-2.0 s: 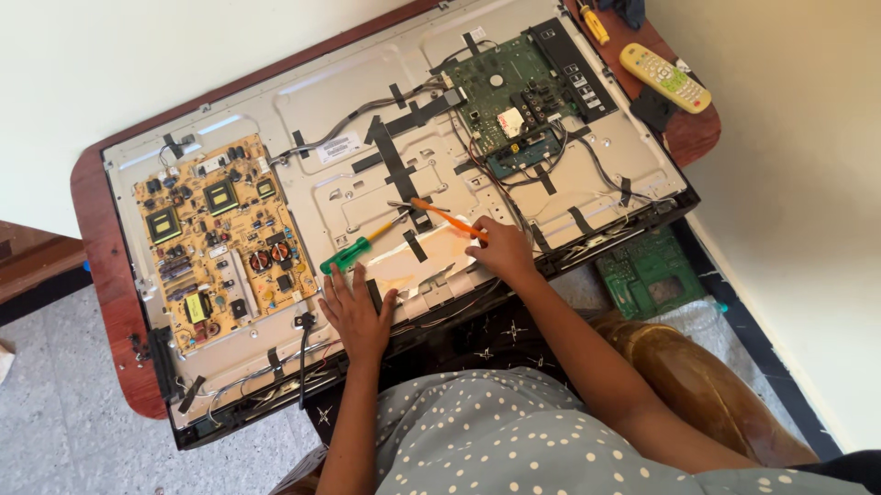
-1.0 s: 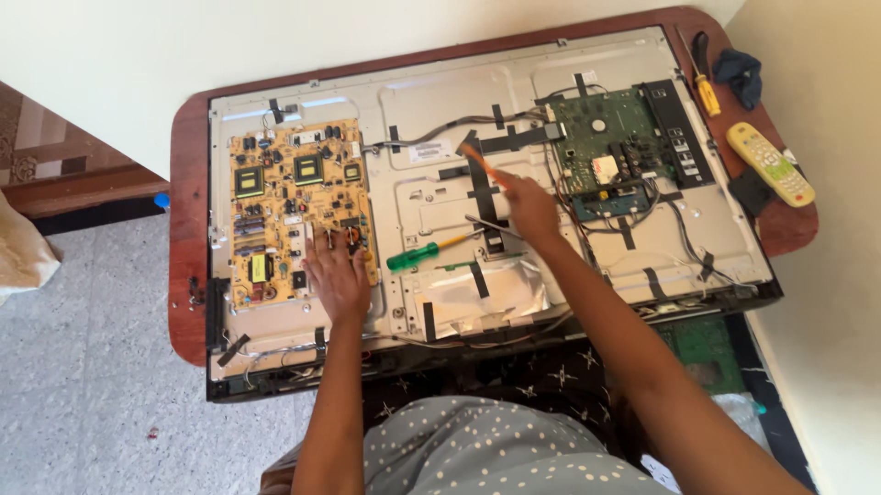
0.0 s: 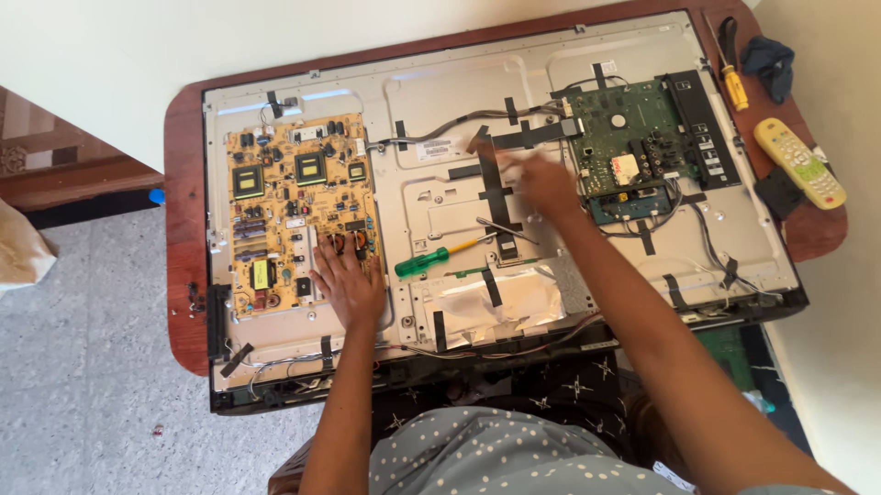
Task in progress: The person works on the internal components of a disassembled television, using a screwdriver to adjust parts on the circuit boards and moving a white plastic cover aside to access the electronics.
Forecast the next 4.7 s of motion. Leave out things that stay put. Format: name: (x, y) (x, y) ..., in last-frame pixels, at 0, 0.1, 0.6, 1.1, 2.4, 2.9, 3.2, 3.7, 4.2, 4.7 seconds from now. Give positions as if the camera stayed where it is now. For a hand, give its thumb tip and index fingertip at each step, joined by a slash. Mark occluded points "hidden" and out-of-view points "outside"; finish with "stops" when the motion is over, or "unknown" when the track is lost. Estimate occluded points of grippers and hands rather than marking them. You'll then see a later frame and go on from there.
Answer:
orange toothbrush: (504, 158) (538, 130) (540, 158) (542, 172) (678, 118) (681, 148) (680, 147) stops
left hand: (374, 255)/(347, 235) (375, 256)/(347, 234) (375, 255)/(348, 235) (376, 253)/(348, 234) (407, 231)/(390, 201) (573, 131)/(581, 104) (565, 121)/(581, 100) (569, 125)/(575, 116) stops
right hand: (526, 170)/(513, 162) (552, 156)/(538, 142) (548, 182)/(545, 174) (572, 190)/(569, 188) (649, 157)/(662, 157) (662, 172)/(672, 182) stops

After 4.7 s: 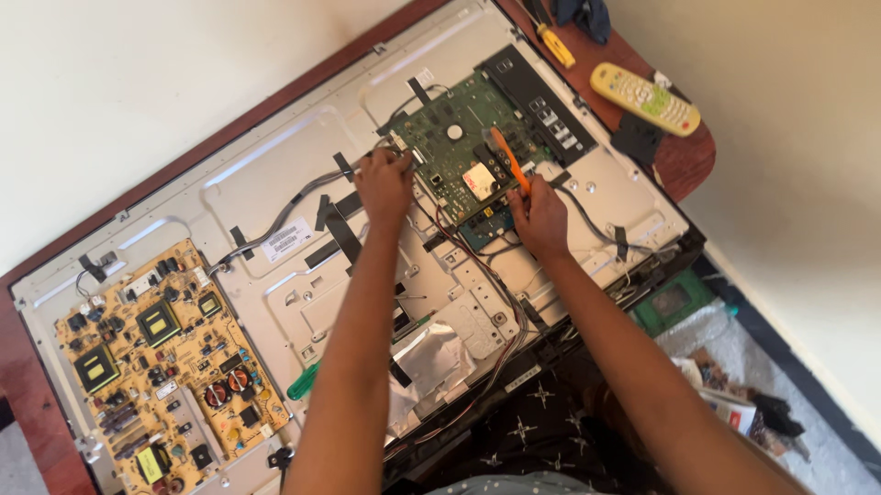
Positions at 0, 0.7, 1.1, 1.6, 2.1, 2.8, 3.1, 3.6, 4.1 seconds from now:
orange toothbrush: (511, 161) (434, 170) (434, 177) (410, 195) (419, 226) (428, 230) (420, 236) (366, 281) (402, 271)
left hand: (411, 171)/(409, 157) (409, 194)/(403, 165) (404, 198)/(402, 169) (345, 280)/(321, 253) (325, 401)/(298, 373) (297, 435)/(267, 412) (310, 439)/(272, 417) stops
right hand: (508, 192)/(523, 197) (459, 205)/(442, 175) (471, 213)/(446, 183) (440, 226)/(417, 197) (443, 261)/(425, 240) (449, 268)/(427, 238) (439, 269)/(412, 239) (388, 308)/(373, 294) (417, 299)/(414, 293)

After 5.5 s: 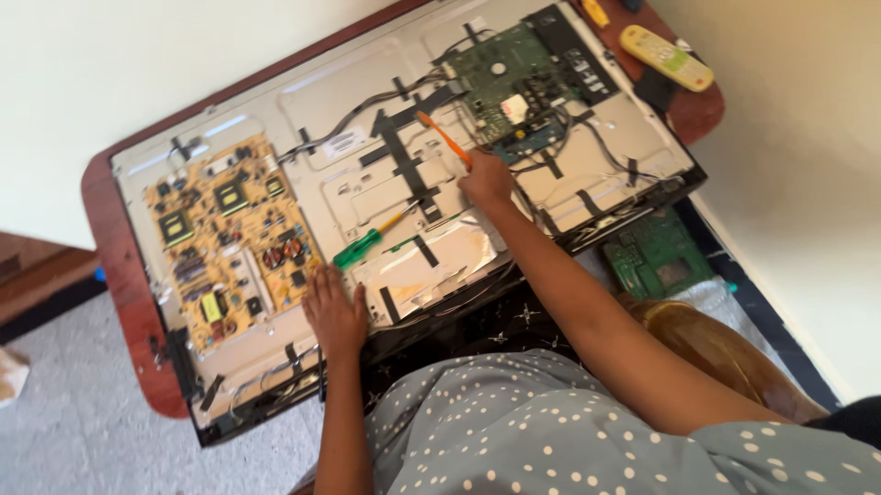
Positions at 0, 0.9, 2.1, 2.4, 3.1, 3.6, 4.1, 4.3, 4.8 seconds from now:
orange toothbrush: (446, 140) (639, 21) (344, 182) (379, 135) (332, 114) (368, 60) (441, 40) (413, 83) (498, 28)
right hand: (464, 181)/(470, 169) (644, 56)/(650, 53) (376, 186)/(359, 179) (411, 160)/(386, 141) (361, 122)/(346, 113) (375, 80)/(365, 64) (443, 69)/(433, 48) (449, 76)/(427, 71) (520, 41)/(504, 28)

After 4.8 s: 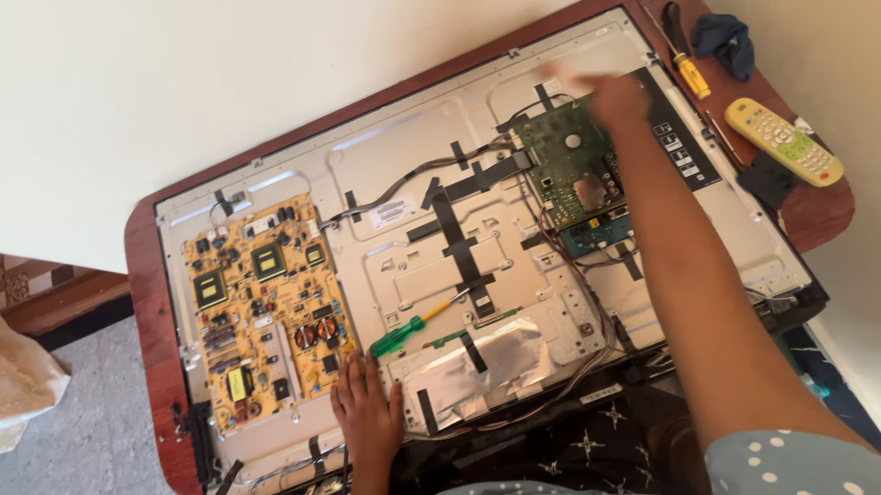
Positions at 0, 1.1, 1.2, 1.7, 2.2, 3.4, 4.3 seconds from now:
orange toothbrush: (574, 77) (499, 188) stops
yellow-handled screwdriver: (686, 65) (686, 65) (675, 63) (689, 37) (508, 301) (490, 400) (331, 400)
left hand: (396, 383)/(367, 353) (389, 381)/(361, 353) (389, 380)/(361, 353) (388, 390)/(360, 362) (361, 407)/(338, 379) (407, 447)/(403, 439) (365, 393)/(341, 371)
right hand: (600, 95)/(582, 79) (653, 72)/(655, 53) (685, 78)/(684, 57) (694, 64)/(696, 50) (546, 335)/(520, 329) (507, 410)/(504, 386) (331, 390)/(330, 374)

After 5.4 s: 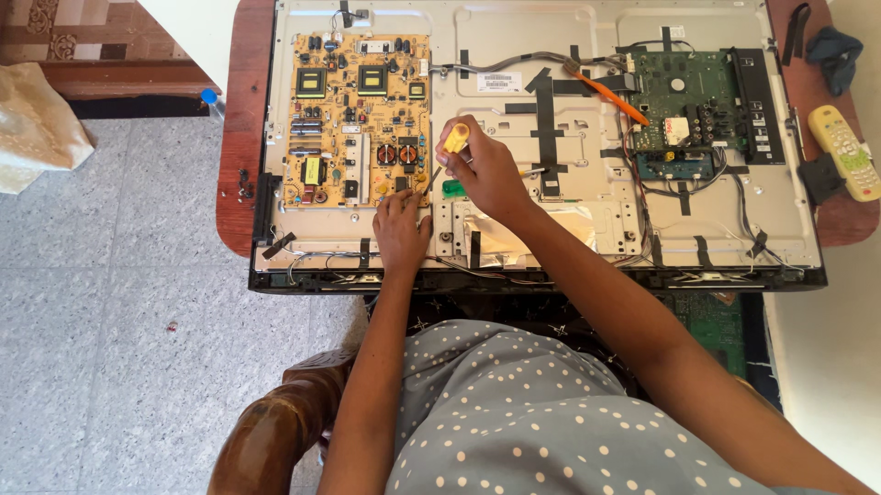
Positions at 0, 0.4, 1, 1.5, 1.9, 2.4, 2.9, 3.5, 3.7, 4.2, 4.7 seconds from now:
yellow-handled screwdriver: (450, 148) (452, 146) (430, 146) (425, 121) (422, 134) (419, 148) (428, 157) (422, 167) (423, 167) hidden hidden
left hand: (428, 220)/(418, 194) (428, 220)/(419, 194) (423, 210)/(413, 185) (433, 156)/(425, 157) (432, 163)/(431, 157) (427, 167)/(425, 158) (432, 169)/(431, 164) (428, 175)/(428, 167) (428, 175)/(428, 165) (419, 189)/(413, 190) (412, 191)/(411, 191)
right hand: (439, 154)/(447, 138) (440, 150)/(449, 139) (412, 157)/(430, 127) (408, 138)/(430, 95) (419, 140)/(411, 110) (433, 147)/(416, 143) (422, 133)/(437, 139) (439, 164)/(441, 159) (440, 161)/(445, 156) (420, 172)/(422, 171) (418, 189)/(419, 190)

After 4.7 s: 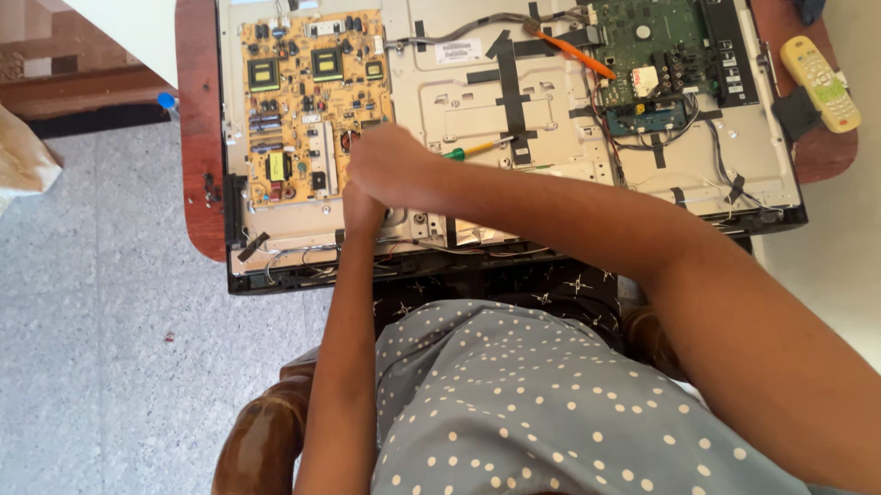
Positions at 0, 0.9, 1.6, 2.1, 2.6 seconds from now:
yellow-handled screwdriver: hidden (416, 143) (415, 188) (474, 166) (448, 210)
left hand: (384, 178)/(382, 179) (353, 182)/(322, 157) (340, 192)/(322, 172) (343, 198)/(299, 184) (408, 183)/(418, 173)
right hand: (385, 176)/(386, 177) (423, 158)/(407, 141) (419, 202)/(402, 178) (483, 182)/(479, 163) (453, 224)/(446, 194)

